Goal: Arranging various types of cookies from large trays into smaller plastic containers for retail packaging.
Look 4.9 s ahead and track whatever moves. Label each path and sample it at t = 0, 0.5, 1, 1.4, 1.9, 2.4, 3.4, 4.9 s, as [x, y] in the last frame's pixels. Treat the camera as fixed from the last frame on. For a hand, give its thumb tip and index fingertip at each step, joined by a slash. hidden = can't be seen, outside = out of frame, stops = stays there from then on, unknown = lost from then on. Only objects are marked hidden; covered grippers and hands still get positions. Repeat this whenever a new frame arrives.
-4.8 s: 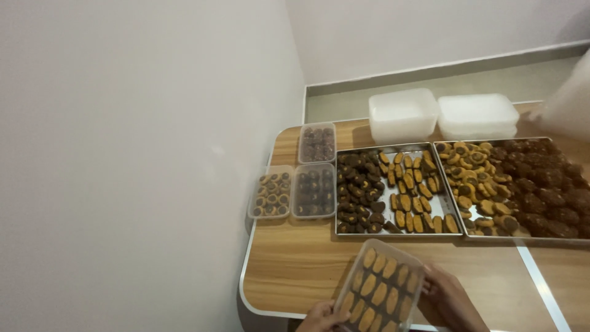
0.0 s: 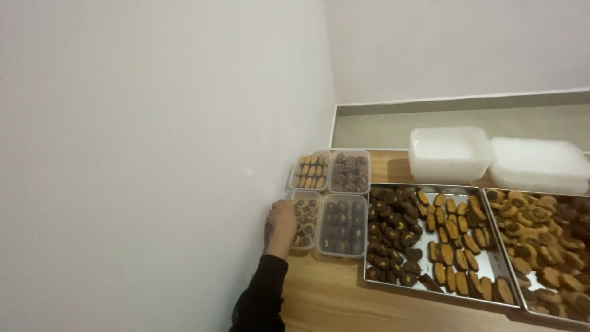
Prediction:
open clear plastic container: [450, 148] [450, 148] [450, 148] [450, 148] [459, 144] [459, 143] [464, 204] outside
left hand: [286, 216]/[282, 211] [292, 214]/[283, 209] [305, 198]/[304, 195] [420, 166]/[423, 161] [428, 157]/[428, 158] [428, 156]/[432, 158] [404, 225]/[415, 223] outside/[369, 325]

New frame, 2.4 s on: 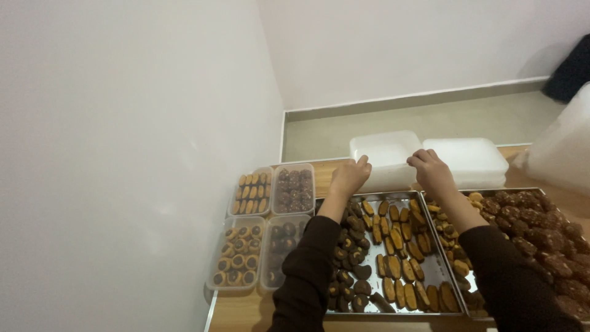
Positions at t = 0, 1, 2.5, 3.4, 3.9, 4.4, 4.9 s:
open clear plastic container: [386, 152] [392, 227] outside outside outside stops
left hand: [358, 170]/[361, 171] [334, 254]/[344, 251] outside outside outside outside outside
right hand: [417, 164]/[410, 164] [432, 264]/[423, 251] outside outside outside outside outside

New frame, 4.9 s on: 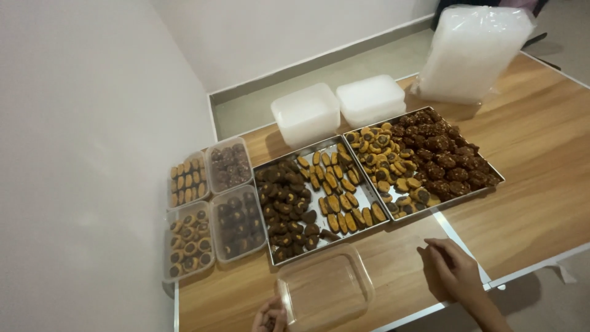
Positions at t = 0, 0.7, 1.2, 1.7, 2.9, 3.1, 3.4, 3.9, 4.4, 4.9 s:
nutty chocolate cookie: hidden hidden hidden hidden [346, 245] [319, 271] [310, 275] stops
left hand: [282, 310]/[278, 297] [291, 311]/[284, 298] [291, 312]/[283, 299] [292, 315]/[283, 300] [296, 307]/[289, 294] stops
right hand: [433, 251]/[424, 242] [456, 228]/[450, 218] [453, 173]/[453, 163] [446, 172]/[445, 160] [350, 256]/[352, 248] [323, 282]/[330, 276] [313, 285]/[315, 278] [317, 283]/[313, 278] [313, 279]/[308, 276] [312, 279]/[310, 275]

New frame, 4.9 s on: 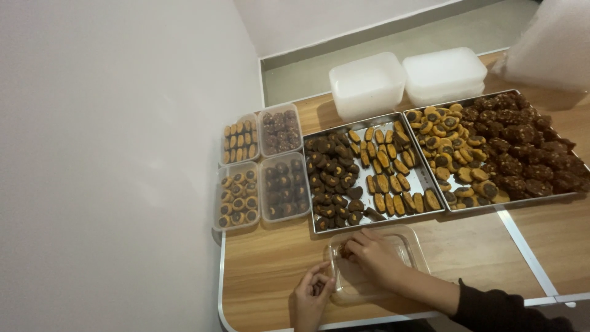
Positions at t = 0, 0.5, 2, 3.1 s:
right hand: [350, 256]/[348, 252] [351, 266]/[345, 253] [554, 197]/[557, 191] [495, 168]/[523, 177]

